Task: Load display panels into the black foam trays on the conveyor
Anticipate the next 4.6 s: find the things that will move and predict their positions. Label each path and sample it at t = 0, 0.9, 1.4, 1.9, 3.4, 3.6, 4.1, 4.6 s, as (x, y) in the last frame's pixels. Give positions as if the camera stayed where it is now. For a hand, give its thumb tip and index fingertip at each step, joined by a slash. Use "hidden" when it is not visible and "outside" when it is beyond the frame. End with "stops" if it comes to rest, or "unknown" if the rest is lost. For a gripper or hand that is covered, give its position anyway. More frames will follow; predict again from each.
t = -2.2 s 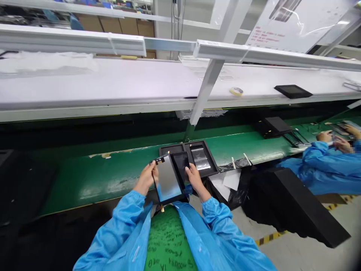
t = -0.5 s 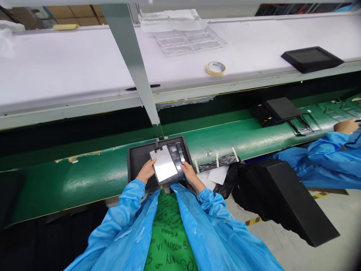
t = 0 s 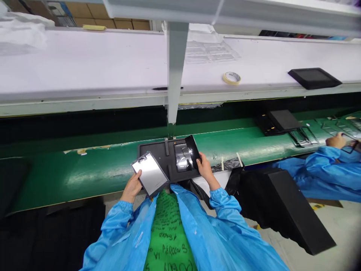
silver-backed display panel: (150, 174) (146, 177) (173, 166) (184, 157) (183, 159) (184, 160) stops
left hand: (142, 170)/(144, 167) (139, 173)/(142, 169) (170, 160)/(171, 158) (179, 158)/(176, 156) unknown
right hand: (197, 160)/(196, 152) (177, 164)/(179, 156) (174, 173)/(178, 161) (188, 164)/(186, 159) (184, 168)/(186, 166) unknown

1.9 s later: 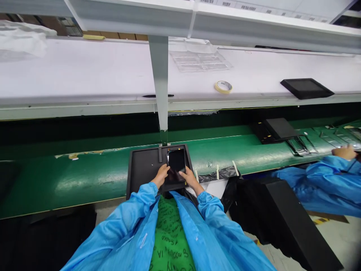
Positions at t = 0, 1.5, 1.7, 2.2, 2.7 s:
right hand: (179, 172)/(179, 166) (176, 176)/(179, 174) unknown

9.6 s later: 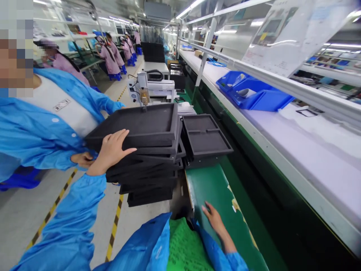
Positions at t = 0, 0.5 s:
left hand: (134, 145)/(128, 130) (145, 140)/(140, 128)
right hand: (198, 200)/(199, 198) (178, 152)/(179, 153)

